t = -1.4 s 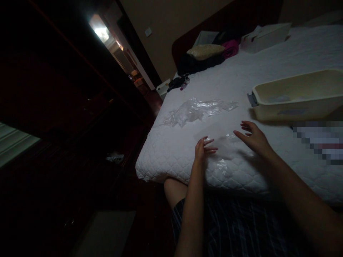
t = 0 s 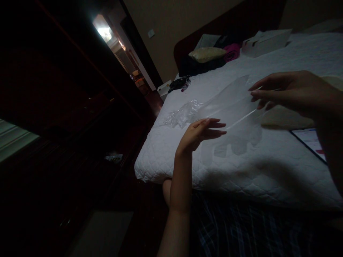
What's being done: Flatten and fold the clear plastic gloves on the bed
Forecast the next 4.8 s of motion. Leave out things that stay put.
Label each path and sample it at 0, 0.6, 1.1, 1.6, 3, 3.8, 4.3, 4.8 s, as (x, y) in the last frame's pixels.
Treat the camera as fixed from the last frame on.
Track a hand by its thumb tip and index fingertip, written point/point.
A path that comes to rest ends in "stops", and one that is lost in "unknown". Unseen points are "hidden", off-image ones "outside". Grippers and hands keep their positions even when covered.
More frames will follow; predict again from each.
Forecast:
clear plastic glove: (232, 123) (232, 151) (228, 151) (223, 150) (226, 147) stops
left hand: (211, 117)/(220, 120) (206, 134)/(211, 136) (205, 138)/(203, 135) (212, 151)/(212, 143) (204, 161)/(208, 157) (207, 161)/(210, 158) (208, 162)/(209, 157) (206, 159)/(207, 153)
right hand: (249, 91)/(249, 93) (230, 125)/(232, 123) (226, 127)/(226, 125) (227, 147)/(223, 136) (219, 172)/(209, 167) (218, 165)/(210, 160) (214, 168)/(206, 162) (214, 155)/(214, 156)

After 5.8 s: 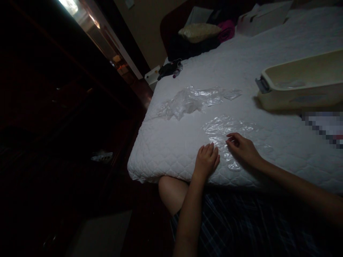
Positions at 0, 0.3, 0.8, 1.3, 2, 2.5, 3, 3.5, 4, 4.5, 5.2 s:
left hand: (219, 157)/(219, 148) (220, 157)/(219, 148) (219, 156)/(219, 147) (219, 157)/(218, 147) (222, 158)/(223, 151) (222, 159)/(223, 152) (221, 159)/(224, 154) (221, 159)/(225, 154) (221, 158)/(226, 155) (222, 158)/(225, 153) (221, 158)/(223, 153)
right hand: (227, 141)/(226, 137) (229, 142)/(227, 141) (231, 143)/(229, 143) (235, 145)/(232, 145) (238, 156)/(228, 153) (235, 154)/(227, 152) (232, 154)/(229, 153) (229, 146)/(228, 142) (227, 145)/(227, 145) (228, 145)/(225, 142) (230, 145)/(223, 139)

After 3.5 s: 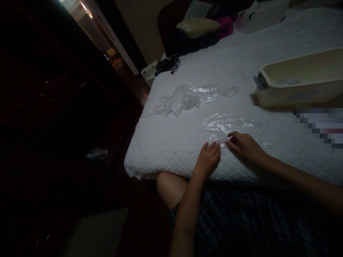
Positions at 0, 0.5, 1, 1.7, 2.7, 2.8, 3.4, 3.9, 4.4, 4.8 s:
clear plastic glove: (232, 130) (232, 130) (232, 129) (232, 129) (235, 133) (235, 133) (237, 133) (237, 133) (240, 135) (240, 133)
left hand: (218, 155)/(223, 150) (219, 154)/(223, 151) (220, 154)/(222, 149) (219, 154)/(221, 149) (217, 153)/(219, 148) (220, 155)/(222, 149) (227, 159)/(227, 151) (229, 159)/(233, 153) stops
right hand: (226, 142)/(226, 138) (225, 141)/(225, 141) (225, 141)/(222, 138) (228, 141)/(221, 135) (247, 149)/(240, 144) (249, 148)/(241, 142) (251, 151)/(241, 147) (250, 153)/(238, 151) (244, 153)/(238, 152) (242, 146)/(240, 145)

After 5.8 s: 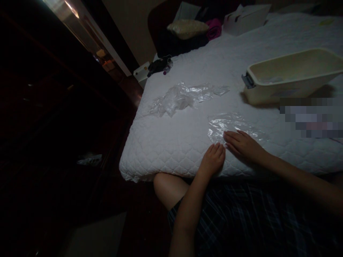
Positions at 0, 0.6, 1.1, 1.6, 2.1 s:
right hand: (228, 144)/(223, 138) (226, 151)/(220, 138) (231, 147)/(223, 136) (237, 144)/(228, 138) (249, 143)/(238, 142)

